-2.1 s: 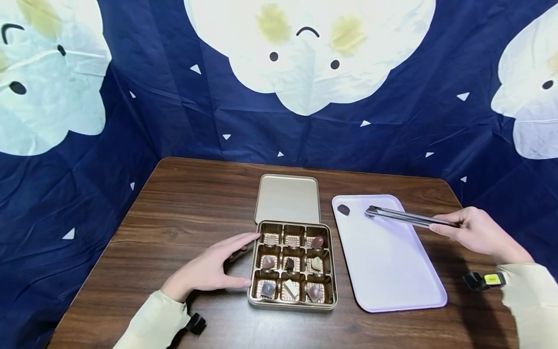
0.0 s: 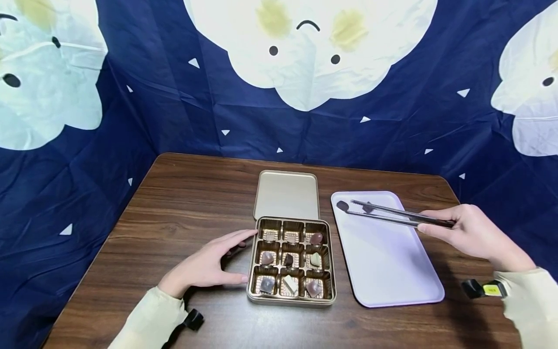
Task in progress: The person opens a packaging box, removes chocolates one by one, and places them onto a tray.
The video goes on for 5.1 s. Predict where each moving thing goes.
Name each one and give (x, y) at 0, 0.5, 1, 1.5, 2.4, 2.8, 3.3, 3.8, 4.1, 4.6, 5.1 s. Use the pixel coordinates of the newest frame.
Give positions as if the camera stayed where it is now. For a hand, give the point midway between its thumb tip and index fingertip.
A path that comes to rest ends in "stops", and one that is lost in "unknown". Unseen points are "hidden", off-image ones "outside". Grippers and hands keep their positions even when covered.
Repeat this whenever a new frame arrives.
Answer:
metal tongs: (401, 215) (381, 225) (367, 223) (361, 221) (349, 223) (346, 224) (345, 226) (344, 226) (345, 226) (348, 226) (355, 227)
right hand: (414, 223) (393, 229) (379, 225) (369, 222) (357, 222) (353, 223) (353, 228) (353, 232) (355, 232) (357, 228) (365, 228)

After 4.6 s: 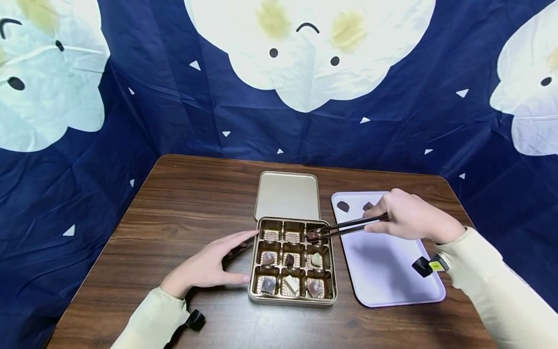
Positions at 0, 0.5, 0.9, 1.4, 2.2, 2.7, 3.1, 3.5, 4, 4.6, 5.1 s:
metal tongs: (349, 226) (355, 227) (371, 219) (405, 211) (436, 213) (431, 216) (430, 218) (429, 218) (399, 220) (354, 236) (323, 249)
reddish-brown oval chocolate: (313, 235) (316, 233) (327, 223) (350, 209) (393, 206) stops
right hand: (357, 227) (365, 227) (384, 221) (417, 216) (449, 217) (443, 220) (443, 223) (443, 227) (412, 232) (366, 246) (336, 253)

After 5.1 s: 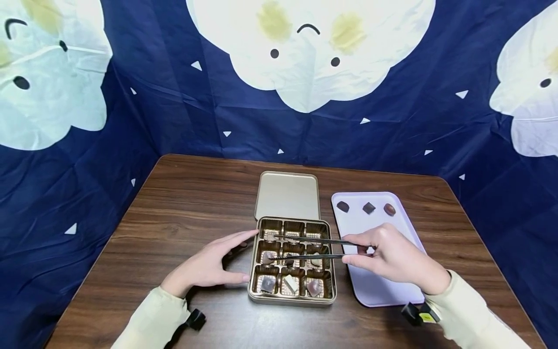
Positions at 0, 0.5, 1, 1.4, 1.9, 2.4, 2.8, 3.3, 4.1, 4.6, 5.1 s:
metal tongs: (323, 248) (317, 248) (308, 248) (301, 248) (297, 250) (294, 250) (296, 248) (300, 248) (323, 241) (378, 228) (398, 240)
light brown teardrop chocolate: (268, 258) (268, 258) (268, 258) (268, 258) (268, 258) (268, 258) (267, 257) (268, 256) (280, 244) (327, 220) (354, 231)
right hand: (336, 253) (329, 250) (320, 250) (312, 248) (308, 252) (309, 256) (304, 252) (310, 250) (332, 245) (391, 234) (409, 245)

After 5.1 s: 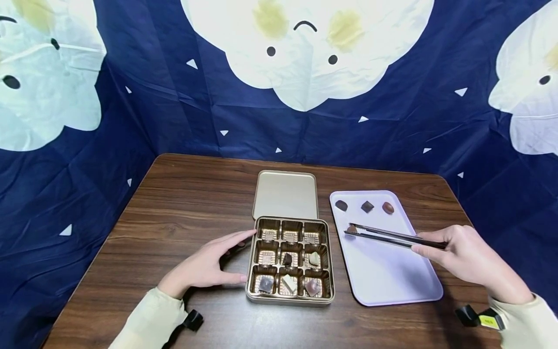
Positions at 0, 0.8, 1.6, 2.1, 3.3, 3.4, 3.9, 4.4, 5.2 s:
metal tongs: (397, 238) (393, 240) (395, 232) (376, 240) (332, 255) (332, 254) (324, 254) (328, 254) (333, 253)
right hand: (408, 243) (401, 246) (408, 241) (390, 250) (344, 257) (341, 257) (339, 264) (337, 262) (345, 258)

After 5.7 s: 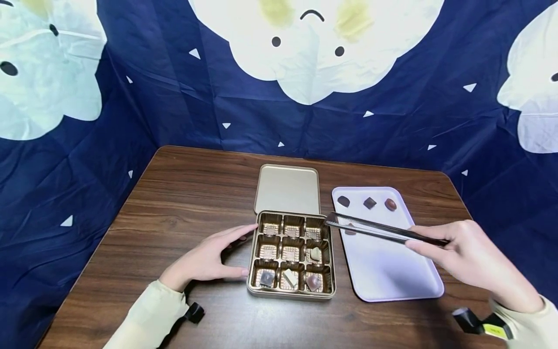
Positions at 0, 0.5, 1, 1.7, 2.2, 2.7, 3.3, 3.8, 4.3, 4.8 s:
metal tongs: (386, 233) (425, 238) (420, 245) (422, 249) (425, 246) (416, 243) (392, 255) (375, 260) (366, 258) (361, 257)
rounded dark chocolate: (331, 219) (374, 219) (374, 228) stops
right hand: (402, 240) (441, 247) (435, 253) (436, 260) (439, 258) (433, 253) (409, 265) (391, 271) (378, 265) (376, 270)

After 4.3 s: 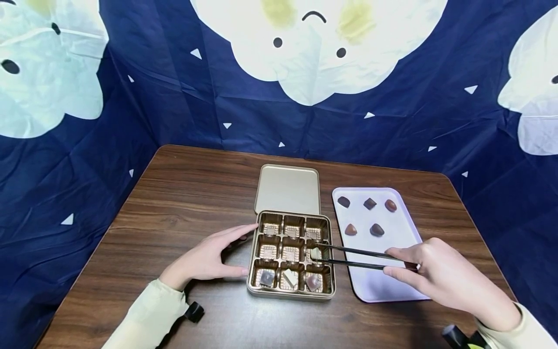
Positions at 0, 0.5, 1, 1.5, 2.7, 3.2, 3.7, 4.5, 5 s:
metal tongs: (366, 259) (361, 257) (358, 255) (354, 255) (351, 253) (355, 254) (361, 252) (425, 243) (453, 248)
white chocolate: (316, 254) (316, 254) (316, 254) (316, 254) (316, 254) (314, 253) (312, 251) (366, 229) (402, 231)
right hand: (378, 266) (376, 270) (369, 266) (363, 267) (364, 266) (364, 260) (373, 260) (443, 249) (472, 255)

